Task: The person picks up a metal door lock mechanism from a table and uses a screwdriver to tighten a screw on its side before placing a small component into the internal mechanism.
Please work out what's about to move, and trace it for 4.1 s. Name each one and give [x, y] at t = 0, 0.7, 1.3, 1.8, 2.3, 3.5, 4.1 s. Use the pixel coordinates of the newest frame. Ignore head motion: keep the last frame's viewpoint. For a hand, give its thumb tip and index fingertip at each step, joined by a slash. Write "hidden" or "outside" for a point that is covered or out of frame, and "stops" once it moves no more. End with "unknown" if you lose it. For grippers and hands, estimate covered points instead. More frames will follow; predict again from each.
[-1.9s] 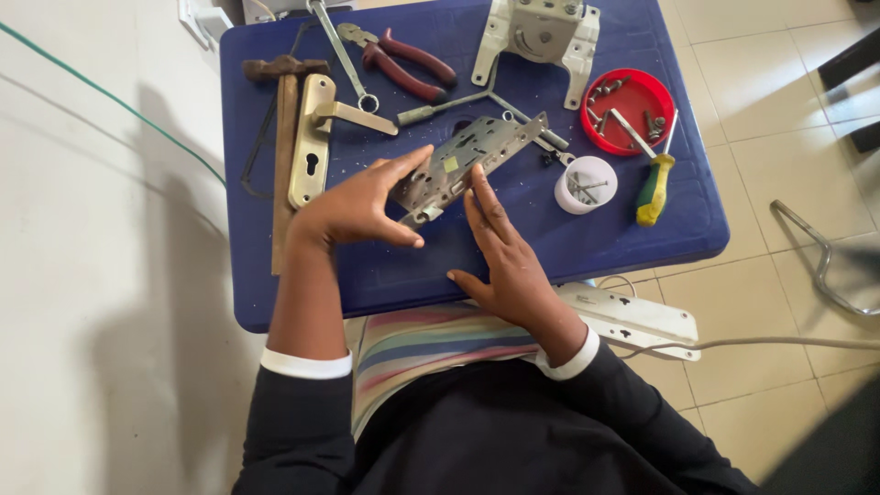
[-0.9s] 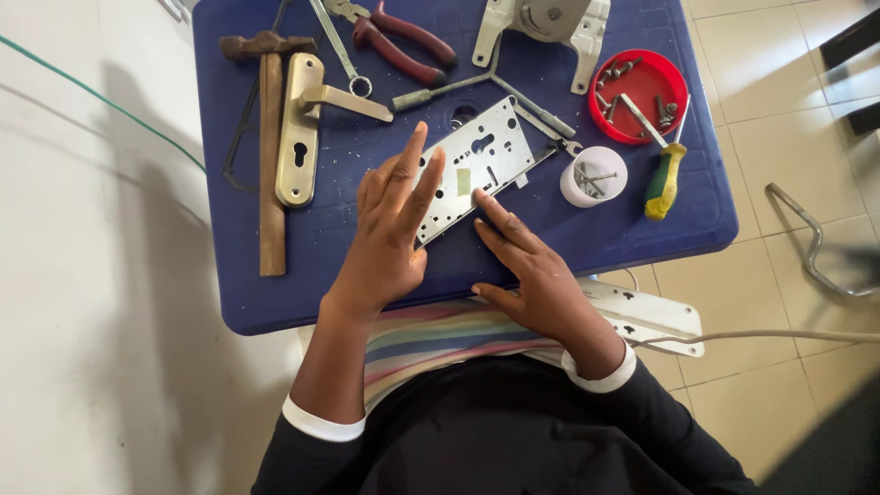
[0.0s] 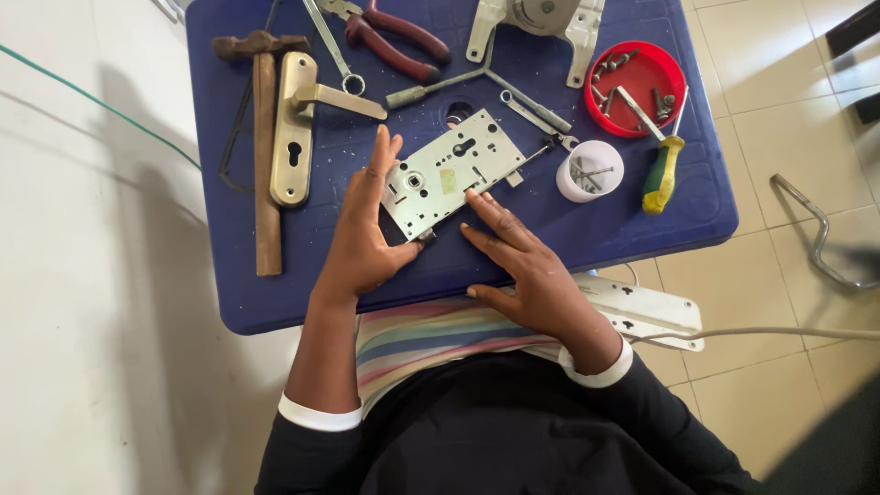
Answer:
metal door lock mechanism: [451, 175] [451, 173] [450, 167] [449, 189] [458, 191] stops
small white cup of screws: [590, 170] [590, 170] [590, 170] [590, 170] [590, 170] [571, 166] [584, 164]
left hand: [416, 245]/[378, 128] [413, 244]/[372, 128] [405, 233]/[372, 129] [406, 253]/[410, 150] [406, 257]/[429, 162] [436, 260]/[437, 169] [437, 252]/[434, 168]
right hand: [469, 296]/[460, 230] [464, 296]/[455, 230] [460, 298]/[450, 233] [485, 256]/[484, 219] [573, 202]/[583, 180] [574, 183]/[587, 169] [597, 166]/[607, 163]

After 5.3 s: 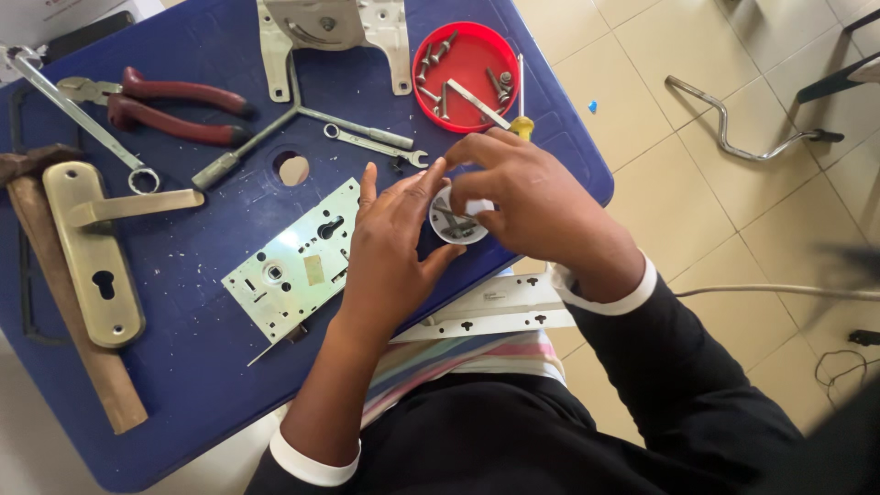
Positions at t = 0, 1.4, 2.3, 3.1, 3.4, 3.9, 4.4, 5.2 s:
metal door lock mechanism: [300, 264] [300, 264] [327, 252] [316, 269] stops
small white cup of screws: [459, 217] [442, 223] [421, 226] stops
small metal screw: hidden hidden [405, 226] [371, 280] [366, 281] [370, 272] stops
left hand: [464, 250]/[442, 159] [463, 257]/[432, 158] [369, 296]/[305, 205] [337, 317]/[308, 244] stops
right hand: [479, 221]/[460, 208] [452, 237]/[449, 236] [425, 233]/[411, 221] [375, 279]/[377, 269] [374, 284]/[366, 268] [381, 270]/[369, 263] stops

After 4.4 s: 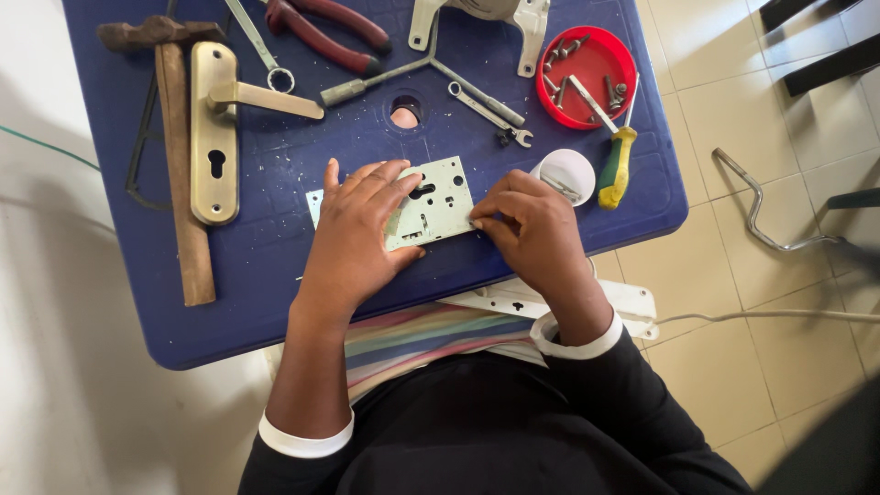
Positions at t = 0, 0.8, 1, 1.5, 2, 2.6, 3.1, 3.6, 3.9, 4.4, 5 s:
yellow and green screwdriver: [620, 153] [620, 153] [620, 153] [620, 153] [620, 153] [725, 136] [573, 195] [554, 189] [554, 191] [552, 193] [544, 205]
right hand: [479, 224]/[476, 213] [476, 220]/[473, 208] [518, 198]/[520, 176] [553, 204]/[555, 148] [622, 153]/[647, 120] [736, 172]/[766, 140] [588, 183]/[619, 118] [568, 178]/[593, 114] [566, 182]/[591, 115] [563, 183]/[585, 119] [544, 186]/[554, 141]

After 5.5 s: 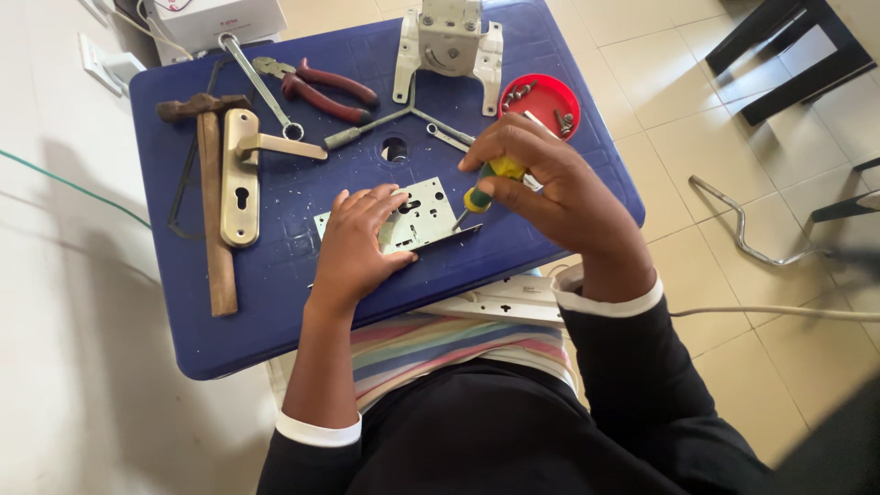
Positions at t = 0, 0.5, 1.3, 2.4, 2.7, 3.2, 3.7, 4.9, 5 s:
right hand: [481, 190]/[475, 167] [496, 177]/[474, 146] [460, 152]/[477, 153] [500, 193]/[483, 172] [486, 181]/[501, 159] [474, 189]/[499, 154] [474, 182]/[495, 154] [465, 195]/[490, 160] [465, 183]/[482, 152]

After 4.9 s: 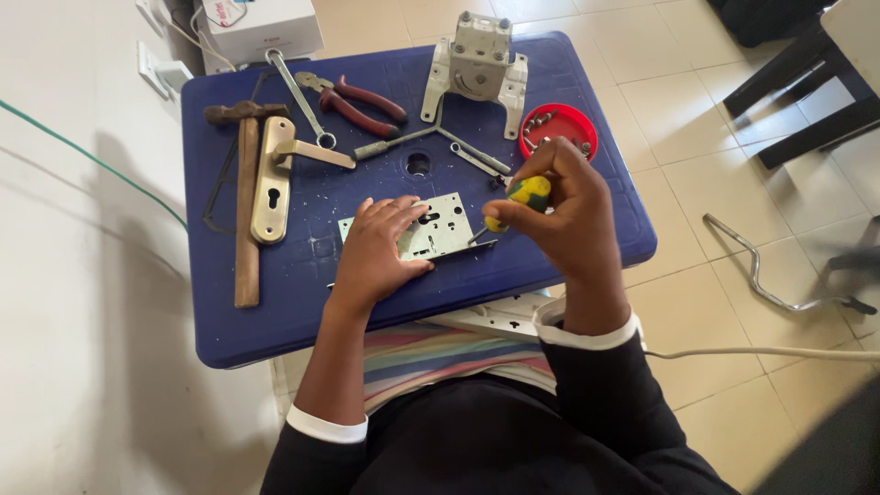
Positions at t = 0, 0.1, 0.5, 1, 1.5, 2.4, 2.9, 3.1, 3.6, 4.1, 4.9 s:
yellow and green screwdriver: [505, 213] [504, 209] [505, 218] [503, 219] [502, 222] [507, 205] [485, 206] [487, 192] [483, 196] [491, 191] [491, 192]
right hand: [487, 210]/[512, 180] [487, 199]/[506, 172] [516, 222]/[507, 195] [518, 226]/[513, 203] [507, 227]/[502, 206] [511, 203]/[506, 179] [469, 205]/[472, 177] [467, 199]/[476, 158] [462, 191]/[469, 176] [471, 200]/[487, 163] [472, 195]/[483, 155]

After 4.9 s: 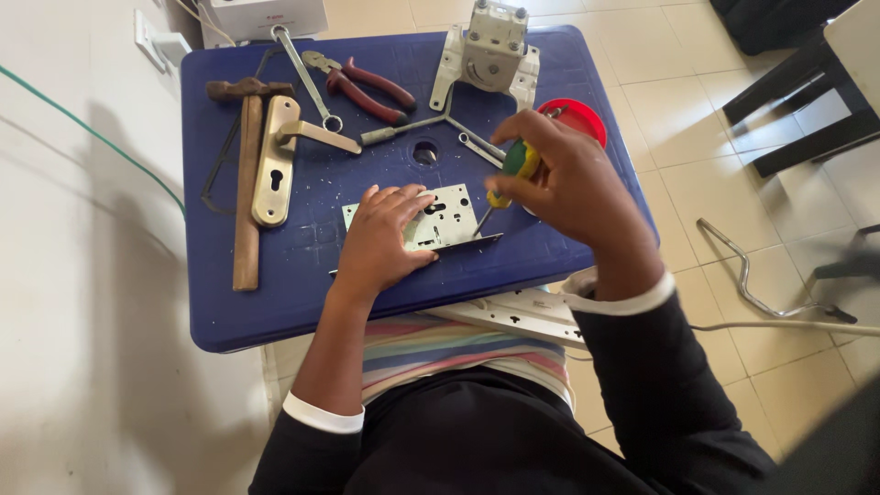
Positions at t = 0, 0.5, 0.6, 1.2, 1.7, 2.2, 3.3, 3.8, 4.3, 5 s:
yellow and green screwdriver: [507, 183] [507, 182] [501, 188] [511, 183] [508, 186] [512, 184] [516, 183] [517, 187] [499, 199] [504, 194]
right hand: [488, 185]/[501, 145] [486, 184]/[512, 135] [487, 181]/[502, 149] [496, 170]/[511, 148] [500, 184]/[504, 158] [509, 190]/[520, 145] [497, 169]/[544, 147] [497, 182]/[541, 152] [494, 196]/[498, 169] [493, 185]/[508, 161]

